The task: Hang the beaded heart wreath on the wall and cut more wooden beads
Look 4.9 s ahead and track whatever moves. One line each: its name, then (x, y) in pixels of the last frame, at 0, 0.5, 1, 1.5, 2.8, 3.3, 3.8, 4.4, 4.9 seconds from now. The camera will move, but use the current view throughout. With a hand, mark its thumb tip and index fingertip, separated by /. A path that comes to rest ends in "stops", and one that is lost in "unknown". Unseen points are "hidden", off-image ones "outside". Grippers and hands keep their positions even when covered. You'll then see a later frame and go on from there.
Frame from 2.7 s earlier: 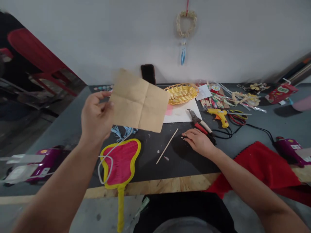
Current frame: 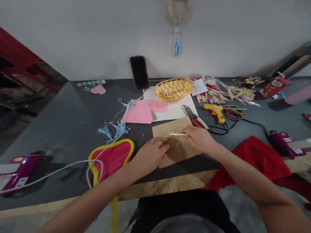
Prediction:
thin wooden stick: (183, 135) (196, 120) (181, 147) (183, 146) (186, 126) (177, 118) (157, 134) (158, 135) (158, 138)
left hand: (164, 153)/(169, 148) (165, 153)/(170, 145) (167, 141)/(172, 138) (167, 142)/(171, 140) (168, 134)/(173, 128) (170, 126)/(174, 126) (165, 124)/(167, 119) (166, 126)/(170, 120) (169, 127)/(172, 124)
right hand: (187, 135)/(182, 134) (200, 125)/(193, 119) (184, 147)/(183, 148) (178, 136)/(178, 137) (172, 130)/(173, 132) (175, 122)/(173, 122) (182, 128)/(177, 129) (178, 135)/(178, 138) (179, 131)/(178, 133)

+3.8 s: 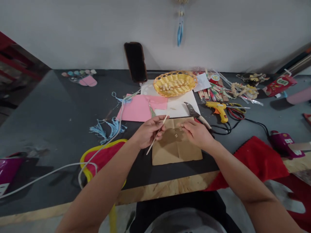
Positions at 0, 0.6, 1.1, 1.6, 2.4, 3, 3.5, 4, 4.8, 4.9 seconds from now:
thin wooden stick: (157, 135) (158, 136) (159, 139) (161, 147) (160, 146) (160, 146) (160, 146) (160, 146) (157, 138) (157, 138)
left hand: (166, 124)/(168, 118) (168, 126)/(171, 119) (171, 127)/(173, 124) (176, 135)/(179, 131) (178, 135)/(176, 139) (178, 136)/(176, 140) (178, 136)/(177, 139) (178, 135)/(176, 139) (171, 127)/(168, 131) (171, 128)/(168, 132)
right hand: (184, 128)/(179, 129) (178, 135)/(179, 137) (181, 131)/(179, 133) (181, 130)/(180, 130) (178, 134)/(176, 135) (178, 135)/(175, 136) (178, 134)/(176, 136) (179, 133)/(177, 136) (177, 128)/(176, 131) (177, 128)/(176, 130)

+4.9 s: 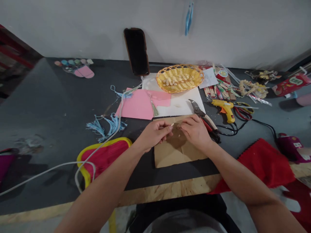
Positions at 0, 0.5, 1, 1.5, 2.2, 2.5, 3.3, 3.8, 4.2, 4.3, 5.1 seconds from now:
thin wooden stick: (159, 138) (159, 139) (159, 139) (158, 142) (164, 144) (164, 145) stops
left hand: (175, 127)/(172, 131) (174, 128)/(172, 132) (175, 127)/(172, 131) (176, 128)/(172, 132) (183, 134)/(179, 137) (183, 135)/(180, 138) (183, 134)/(182, 136) (182, 135)/(181, 139) (183, 137)/(182, 139) (183, 137)/(182, 138) (180, 136)/(179, 140)
right hand: (181, 127)/(179, 130) (182, 127)/(180, 130) (183, 131)/(181, 133) (185, 128)/(182, 130) (183, 133)/(181, 135) (181, 134)/(179, 135) (182, 134)/(179, 134) (183, 134)/(178, 133) (183, 135)/(179, 136) stops

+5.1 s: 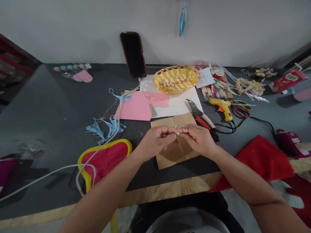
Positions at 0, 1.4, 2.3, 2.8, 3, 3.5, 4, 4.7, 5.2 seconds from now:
thin wooden stick: (162, 147) (162, 142) (161, 138) (154, 131) (155, 131) (157, 133) (158, 133) (159, 135) (159, 136)
red-handled shears: (200, 117) (199, 117) (202, 120) (188, 133) (187, 134) (186, 134) (186, 135) stops
left hand: (178, 135)/(177, 139) (175, 131)/(171, 137) (171, 124)/(168, 130) (164, 120)/(162, 126) (165, 122)/(164, 127) (165, 124)/(165, 128) (166, 124)/(167, 129) (169, 125)/(169, 132) (168, 127)/(169, 131)
right hand: (182, 134)/(178, 135) (203, 124)/(204, 123) (202, 136)/(195, 126) (202, 143)/(188, 137) (201, 142)/(188, 136) (200, 141)/(188, 136) (200, 143)/(189, 139) (198, 145)/(185, 130) (197, 144)/(184, 127)

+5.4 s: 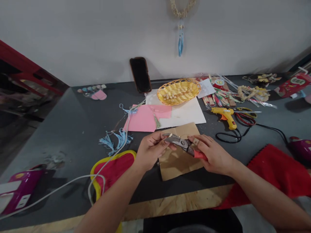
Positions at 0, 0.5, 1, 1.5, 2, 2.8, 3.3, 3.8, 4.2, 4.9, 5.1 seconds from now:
thin wooden stick: (162, 148) (162, 147) (163, 149) (163, 150) (159, 154) (160, 150) (160, 153) (159, 156) (160, 154) (159, 154) (159, 157)

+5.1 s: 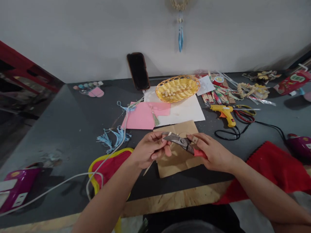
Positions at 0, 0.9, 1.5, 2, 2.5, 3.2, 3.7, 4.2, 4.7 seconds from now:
red-handled shears: (189, 146) (187, 145) (187, 145) (187, 145) (189, 145) (189, 146) (188, 146) (195, 130) (201, 126)
left hand: (171, 141)/(169, 144) (173, 136)/(172, 138) (174, 136)/(170, 140) (173, 137)/(171, 138) (176, 137)/(172, 140) (172, 138)/(170, 140) (175, 136)/(170, 139) (174, 134)/(170, 137) (175, 134)/(169, 137)
right hand: (203, 154)/(185, 138) (199, 154)/(184, 138) (201, 154)/(186, 139) (200, 156)/(185, 139) (203, 157)/(188, 144) (201, 156)/(185, 139) (201, 158)/(187, 143) (201, 140)/(196, 126) (209, 125)/(208, 116)

